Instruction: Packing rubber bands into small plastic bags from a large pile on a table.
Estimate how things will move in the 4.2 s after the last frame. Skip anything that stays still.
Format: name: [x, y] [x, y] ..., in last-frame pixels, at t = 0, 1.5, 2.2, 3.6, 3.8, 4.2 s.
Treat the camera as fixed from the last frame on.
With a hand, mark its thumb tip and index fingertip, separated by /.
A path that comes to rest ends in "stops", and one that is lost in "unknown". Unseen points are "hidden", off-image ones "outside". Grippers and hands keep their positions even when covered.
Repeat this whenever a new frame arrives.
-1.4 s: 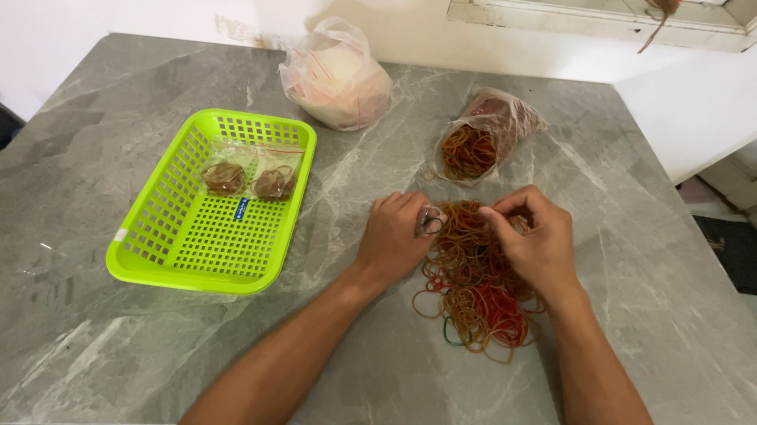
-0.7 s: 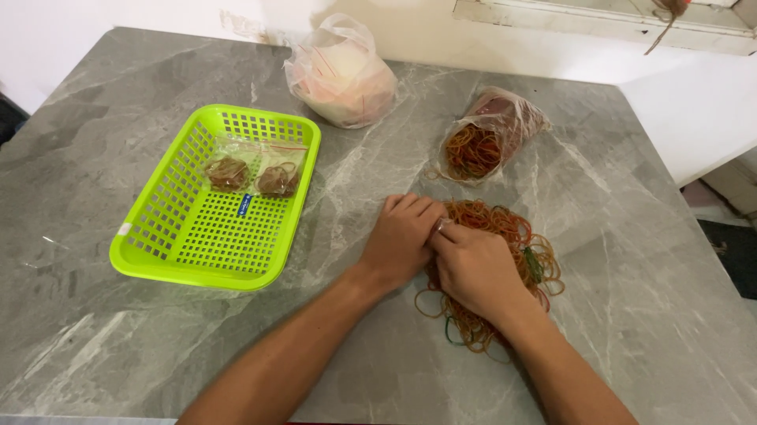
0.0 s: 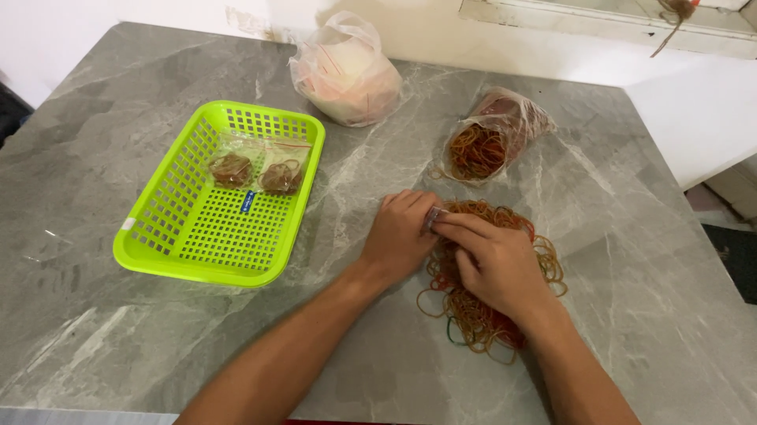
small clear zip bag: [432, 218] [441, 223] stops
left hand: [434, 231]/[436, 220] [452, 226]/[446, 221] [453, 227]/[446, 225] [446, 231]/[441, 225] [446, 238]/[447, 228] [448, 232]/[451, 222]
right hand: [461, 245]/[437, 230] [528, 201]/[525, 207] [517, 222]/[518, 221] [459, 235]/[438, 227] [452, 247]/[443, 249] [461, 248]/[439, 240]

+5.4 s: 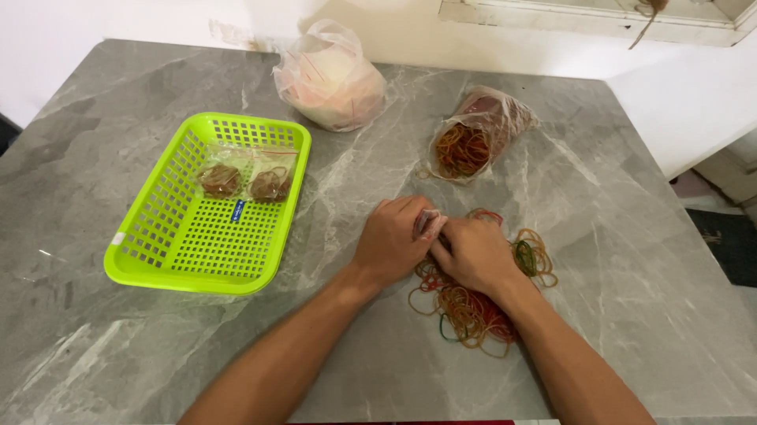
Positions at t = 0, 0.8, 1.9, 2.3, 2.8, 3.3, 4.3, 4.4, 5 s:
left hand: [439, 228]/[429, 223] [438, 220]/[428, 220] [439, 220]/[432, 219] [440, 219]/[431, 221] [441, 223]/[432, 222] [443, 227]/[432, 225] [425, 235]/[430, 229] [428, 237]/[436, 228] [437, 241]/[430, 232]
right hand: [433, 237]/[449, 248] [447, 229]/[448, 229] [469, 204]/[474, 239] [461, 203]/[453, 204] [467, 207]/[463, 230] [438, 227]/[460, 241] [432, 244]/[425, 244] [425, 252]/[428, 255] [420, 247]/[426, 240]

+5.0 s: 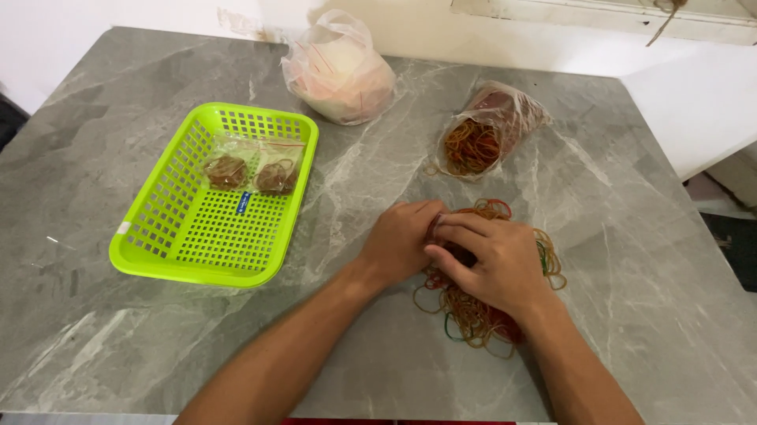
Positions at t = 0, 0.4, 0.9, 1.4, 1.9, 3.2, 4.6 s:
small clear zip bag: [436, 224] [443, 232] [435, 222] [420, 208] [428, 214] stops
left hand: [446, 239]/[439, 230] [435, 247]/[453, 221] [443, 228]/[432, 228] [433, 204]/[419, 214] [441, 218]/[432, 219] [452, 216]/[434, 221] [443, 209]/[447, 209]
right hand: [429, 245]/[435, 238] [411, 261]/[445, 264] [447, 219]/[444, 220] [433, 244]/[435, 236] [450, 215]/[450, 217] [468, 201]/[478, 223] [454, 217]/[448, 203]

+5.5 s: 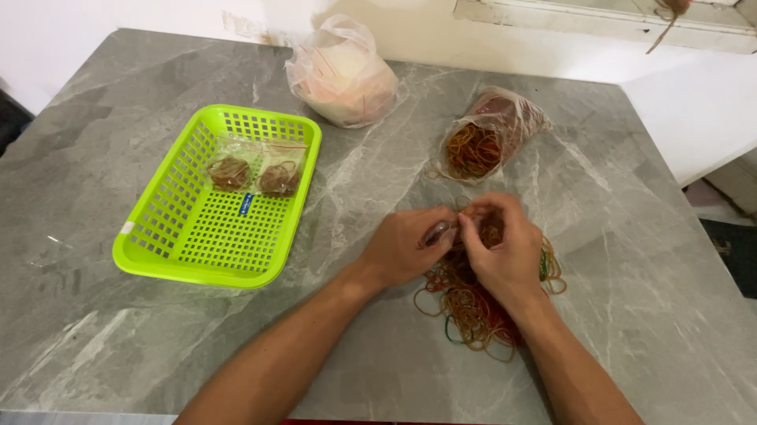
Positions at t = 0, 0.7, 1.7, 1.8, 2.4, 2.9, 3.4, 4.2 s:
small clear zip bag: [438, 231] [439, 227] [434, 226] [436, 224] [444, 225] [439, 225] [445, 231] [442, 216]
left hand: [453, 234]/[452, 228] [452, 234]/[453, 222] [445, 234]/[436, 226] [439, 235]/[438, 224] [439, 241]/[453, 212] [436, 238]/[444, 219] [436, 245]/[448, 226] [458, 233]/[454, 194]
right hand: [465, 214]/[473, 203] [458, 212]/[451, 203] [446, 229]/[439, 224] [445, 234]/[433, 227] [439, 251]/[435, 254] [436, 245]/[434, 241] [436, 251]/[448, 265] [467, 212]/[466, 205]

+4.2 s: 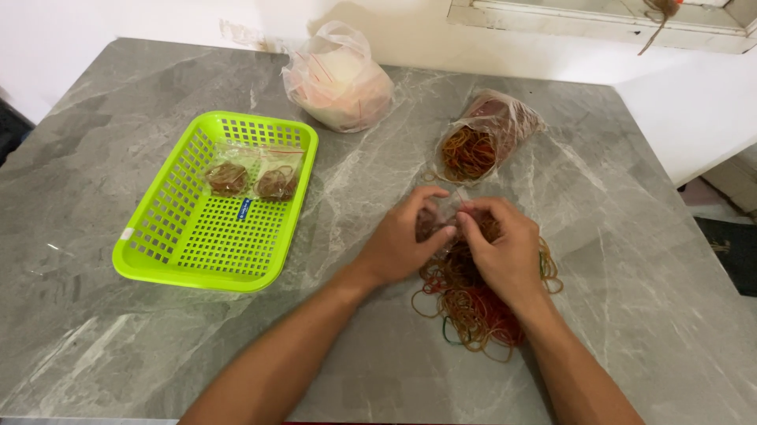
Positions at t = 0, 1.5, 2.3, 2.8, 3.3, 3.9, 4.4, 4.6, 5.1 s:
small clear zip bag: [438, 217] [447, 211] [452, 209] [454, 208] [454, 208] [456, 206] [457, 215] stops
left hand: [453, 233]/[448, 196] [446, 235]/[448, 204] [455, 238]/[451, 215] [450, 234]/[447, 236] [451, 234]/[447, 235] [452, 236]/[445, 239] [451, 223]/[450, 225] stops
right hand: [461, 213]/[461, 206] [473, 199]/[477, 195] [481, 195]/[473, 191] [483, 196]/[476, 187] [484, 195]/[475, 187] [493, 192]/[492, 180] [482, 198]/[483, 196] [469, 204]/[471, 201] [478, 200]/[478, 192]

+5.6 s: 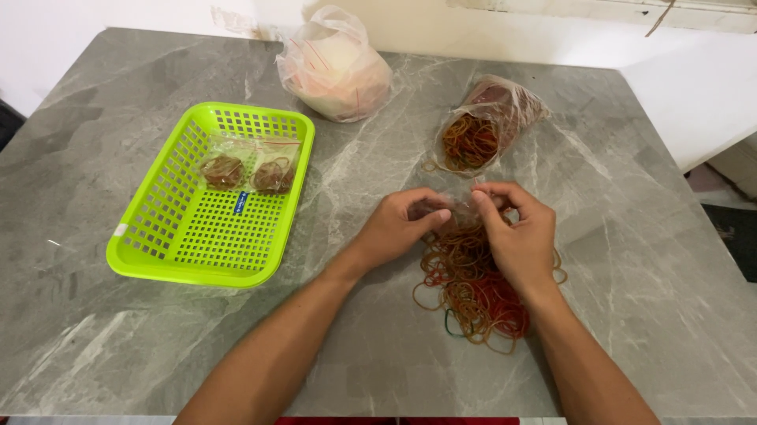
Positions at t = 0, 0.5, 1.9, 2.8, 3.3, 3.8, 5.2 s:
small clear zip bag: [455, 207] [440, 208] [421, 204] [430, 214] [433, 220] [439, 223] [449, 214]
left hand: [452, 216]/[453, 210] [461, 222]/[451, 177] [447, 207]/[434, 200] [447, 219]/[434, 216] [439, 230]/[433, 221] [432, 235]/[438, 223] [444, 209]/[441, 175]
right hand: [472, 194]/[472, 185] [463, 205]/[461, 181] [458, 206]/[460, 204] [469, 199]/[476, 221] [435, 223]/[435, 220] [435, 252]/[441, 253] [474, 212]/[466, 210]

